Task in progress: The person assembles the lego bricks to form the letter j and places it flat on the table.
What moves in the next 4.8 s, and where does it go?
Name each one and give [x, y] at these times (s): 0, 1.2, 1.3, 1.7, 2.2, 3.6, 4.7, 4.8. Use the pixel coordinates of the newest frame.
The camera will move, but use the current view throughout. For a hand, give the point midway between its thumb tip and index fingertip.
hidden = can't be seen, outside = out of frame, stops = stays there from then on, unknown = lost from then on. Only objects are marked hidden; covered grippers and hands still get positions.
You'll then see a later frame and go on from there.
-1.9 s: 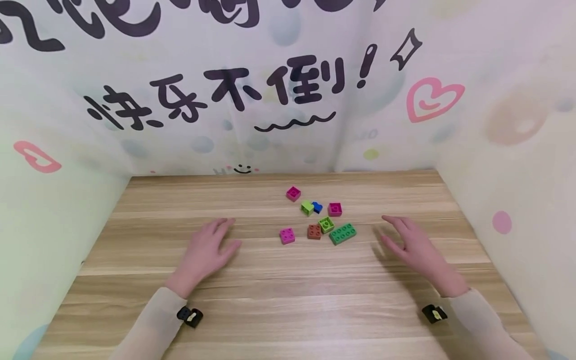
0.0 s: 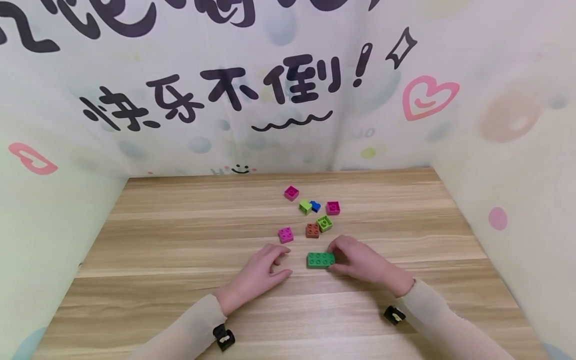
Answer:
long green lego brick: [320, 260] [302, 269] [303, 268] [302, 268] [302, 269] [302, 267] stops
pink square lego brick: [285, 235] [285, 235] [285, 235] [285, 235] [286, 235] [316, 251] [317, 260] [316, 260]
left hand: [290, 261] [297, 270] [297, 270] [297, 270] [297, 270] [297, 268] stops
right hand: [328, 260] [307, 258] [307, 249] [297, 233] [286, 234] [315, 250] [315, 260] [315, 260]

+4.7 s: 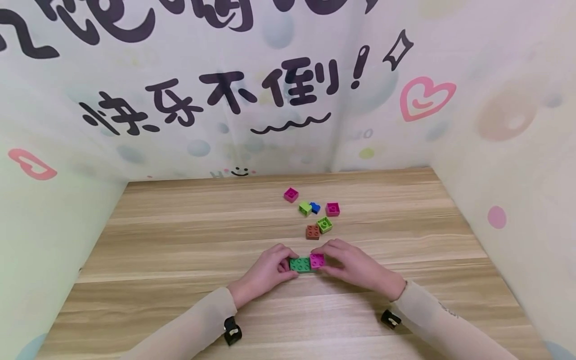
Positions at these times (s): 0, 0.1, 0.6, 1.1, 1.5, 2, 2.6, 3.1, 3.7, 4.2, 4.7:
brown square lego brick: [312, 232] [312, 232] [312, 232] [312, 232] [312, 232] [312, 232] [312, 232] [302, 240] [290, 249] [292, 258] [295, 262]
left hand: [298, 267] [298, 267] [299, 266] [301, 266] [303, 256] [308, 233] [314, 232] [304, 239] [293, 249] [295, 259] [297, 262]

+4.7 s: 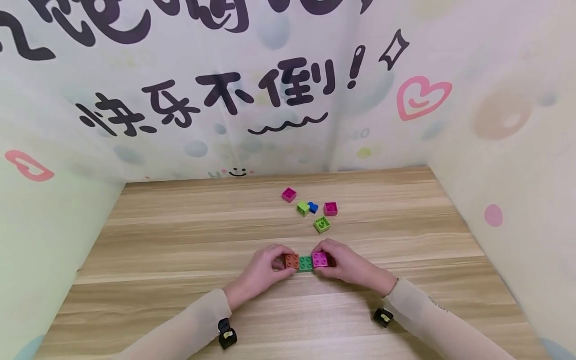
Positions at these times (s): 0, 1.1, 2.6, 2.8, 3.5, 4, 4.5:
lime square lego brick: [322, 224] [322, 224] [322, 224] [322, 224] [323, 228] [328, 233] [331, 236]
left hand: [295, 263] [309, 261] stops
right hand: [314, 264] [314, 263] [328, 229] [323, 223] [318, 229] [323, 231] [326, 237]

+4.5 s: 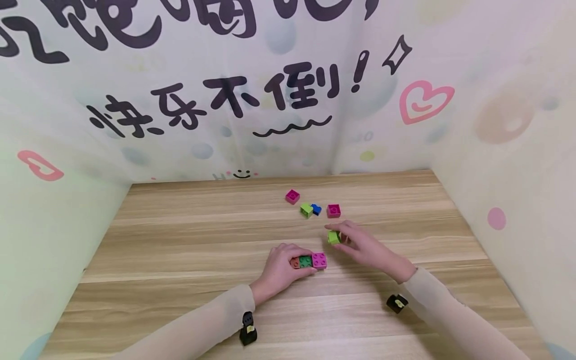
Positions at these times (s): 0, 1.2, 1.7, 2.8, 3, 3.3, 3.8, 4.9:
lime square lego brick: [334, 237] [324, 249] [322, 252] [321, 256] stops
right hand: [329, 238] [322, 250] [321, 254] [319, 258] [319, 259] [319, 260] [319, 261] [333, 217]

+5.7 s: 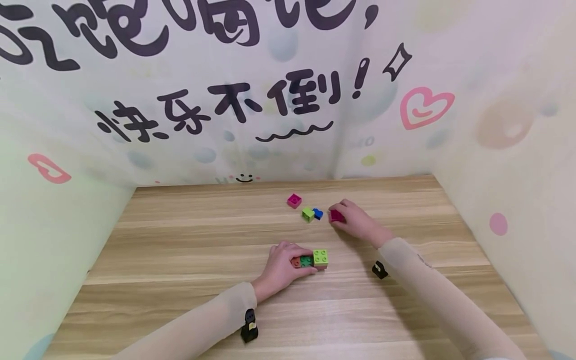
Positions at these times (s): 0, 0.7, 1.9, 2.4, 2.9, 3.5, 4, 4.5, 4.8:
pink square lego brick: [337, 216] [346, 226] [328, 244] [326, 252] [323, 253] stops
right hand: [330, 217] [339, 226] [326, 245] [324, 252] [321, 253] [317, 255] stops

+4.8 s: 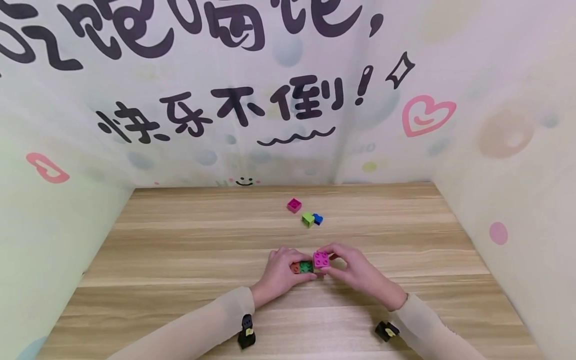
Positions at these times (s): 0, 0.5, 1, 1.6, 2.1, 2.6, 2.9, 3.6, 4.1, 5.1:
lime square lego brick: [308, 219] [308, 219] [308, 219] [308, 219] [308, 219] [308, 218] [308, 218] [317, 220] [328, 227] [330, 247]
right hand: [318, 262] [317, 262] [322, 247] [322, 225] [313, 216] [305, 218] [305, 218] [314, 220] [325, 228] [325, 250]

